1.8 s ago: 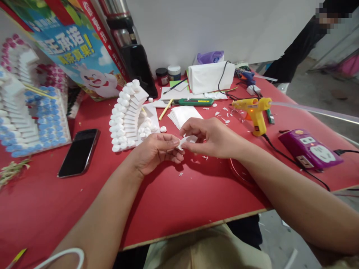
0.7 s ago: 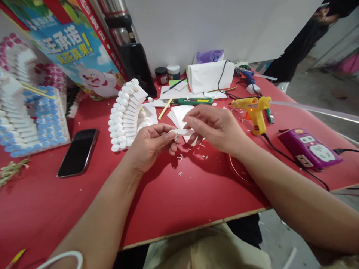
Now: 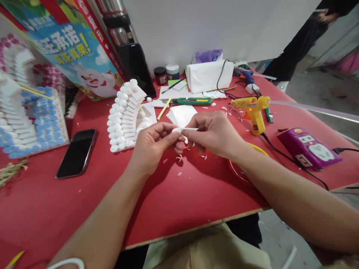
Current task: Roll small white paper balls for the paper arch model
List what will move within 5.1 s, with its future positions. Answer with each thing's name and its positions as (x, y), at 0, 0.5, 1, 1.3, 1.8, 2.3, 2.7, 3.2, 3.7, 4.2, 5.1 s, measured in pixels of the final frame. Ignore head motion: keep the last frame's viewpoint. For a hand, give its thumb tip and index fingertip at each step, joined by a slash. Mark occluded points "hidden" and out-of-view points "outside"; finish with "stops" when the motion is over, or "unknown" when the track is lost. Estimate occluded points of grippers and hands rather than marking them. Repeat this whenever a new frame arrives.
small white paper ball: (179, 132) (178, 134) (179, 134) (181, 133) (178, 131) (178, 132) (171, 127) (176, 128) (177, 130) (177, 131) (174, 128)
left hand: (184, 134)/(179, 133) (186, 138)/(178, 134) (185, 139)/(184, 131) (185, 136)/(189, 131) (182, 134)/(183, 133) (180, 136)/(186, 126) (172, 125)/(172, 132) (180, 131)/(177, 131) (180, 135)/(180, 129) (181, 136)/(180, 133) (179, 130)/(177, 130)
right hand: (180, 136)/(190, 139) (184, 138)/(188, 145) (183, 137)/(186, 143) (182, 136)/(189, 142) (185, 135)/(184, 139) (185, 135)/(185, 143) (185, 134)/(179, 132) (179, 134)/(183, 132) (180, 131)/(182, 132) (179, 130)/(182, 134) (244, 118)/(255, 126)

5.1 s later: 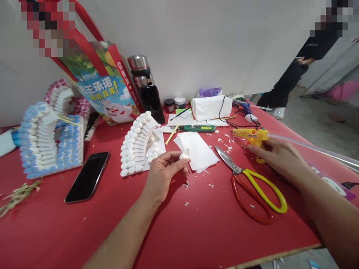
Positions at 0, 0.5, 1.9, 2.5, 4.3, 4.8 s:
small white paper ball: (184, 156) (187, 158) (189, 162) (189, 161) (192, 164) (196, 164)
yellow hot glue gun: (254, 139) hidden (234, 168) (236, 168) hidden (260, 146)
left hand: (189, 159)/(186, 158) (191, 161)/(187, 161) (195, 165)/(191, 163) (193, 165)/(190, 165) (196, 168)/(193, 165) (199, 170)/(197, 166)

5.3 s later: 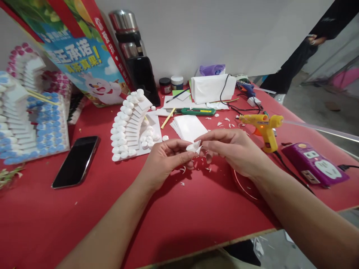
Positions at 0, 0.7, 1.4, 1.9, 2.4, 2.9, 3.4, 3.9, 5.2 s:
small white paper ball: (194, 148) (194, 147) (191, 149) (190, 151) (184, 143) (187, 143) (195, 146) (195, 145) (188, 145)
scissors with red and yellow handles: (243, 185) (243, 185) (243, 185) (243, 185) (243, 185) (243, 185) (243, 185) (243, 185) (254, 165)
left hand: (197, 154)/(196, 150) (200, 151)/(196, 149) (200, 154)/(191, 153) (200, 154)/(188, 155) (193, 146)/(184, 144) (194, 148)/(189, 144) (196, 147)/(197, 147) (197, 148)/(196, 142) (183, 138)/(183, 141)
right hand: (202, 144)/(197, 144) (200, 146)/(198, 151) (202, 150)/(193, 156) (205, 158)/(187, 154) (209, 150)/(193, 140) (205, 153)/(192, 142) (198, 152)/(194, 147) (197, 146)/(198, 149) (245, 175)/(249, 160)

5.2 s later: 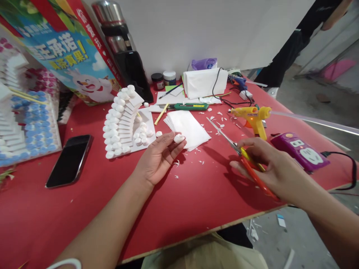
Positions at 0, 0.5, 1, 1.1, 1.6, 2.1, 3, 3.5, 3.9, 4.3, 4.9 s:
small white paper ball: (179, 139) (182, 138) (182, 138) (182, 137) (184, 136) (185, 137) (186, 138) (194, 144) (195, 144) (196, 144) (191, 143)
scissors with red and yellow handles: (242, 155) (229, 154) (232, 153) (228, 154) (213, 155) (210, 153) (208, 155) (210, 155) (209, 155) (210, 156) (222, 154)
left hand: (175, 133)/(175, 136) (183, 139)/(181, 134) (186, 141)/(181, 134) (185, 140)/(180, 135) (185, 142)/(179, 135) (185, 143)/(180, 135) (187, 143)/(185, 140) (194, 148)/(191, 144) (195, 149)/(191, 145) (195, 149)/(192, 146) (191, 148)/(188, 139)
right hand: (235, 165)/(239, 151) (218, 169)/(226, 151) (221, 176)/(225, 149) (219, 180)/(222, 148) (203, 185)/(206, 148) (200, 190)/(204, 148) (199, 173)/(204, 150) (197, 180)/(207, 153) (195, 179)/(207, 155) (195, 181)/(207, 156) (206, 162)/(216, 154)

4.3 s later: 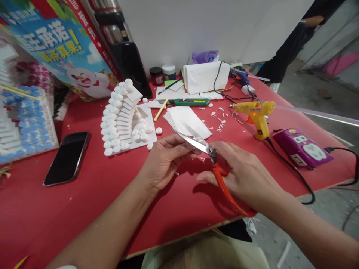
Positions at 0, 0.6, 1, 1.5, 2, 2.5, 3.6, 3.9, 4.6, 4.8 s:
small white paper ball: (197, 140) (193, 139) (189, 141) (189, 136) (188, 135) (188, 135) (190, 140) (189, 137) stops
scissors with red and yellow handles: (212, 152) (226, 150) (223, 150) (228, 146) (212, 151) (212, 152) (227, 150) (229, 148) (211, 151) (212, 152)
left hand: (196, 145)/(193, 143) (193, 144)/(189, 135) (191, 143)/(187, 136) (189, 142)/(188, 130) (188, 140)/(186, 131) (188, 140)/(186, 137) (189, 143)/(190, 132) (188, 139)/(184, 132) (191, 142)/(186, 134) (190, 142)/(186, 135)
right hand: (196, 178)/(208, 153) (208, 159)/(217, 150) (208, 159)/(218, 150) (212, 162)/(221, 145) (196, 178)/(209, 147) (198, 178)/(209, 146) (212, 160)/(219, 150) (213, 162)/(223, 145) (198, 170)/(209, 147) (199, 169)/(210, 147)

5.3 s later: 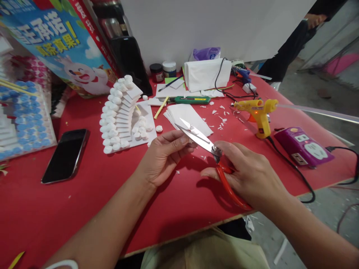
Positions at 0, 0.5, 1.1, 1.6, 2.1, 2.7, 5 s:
small white paper ball: (191, 135) (192, 138) (192, 139) (154, 118) hidden hidden hidden
scissors with red and yellow handles: (217, 153) (234, 141) (234, 133) (234, 141) stops
left hand: (193, 138)/(188, 137) (192, 141)/(191, 134) (192, 145)/(189, 135) (158, 124)/(160, 119) (157, 132)/(160, 134) (153, 129)/(157, 130) unknown
right hand: (204, 172)/(214, 150) (221, 151)/(229, 139) (232, 142)/(237, 129) (214, 128)/(226, 124) (194, 118)/(194, 120) (195, 128)/(194, 130) unknown

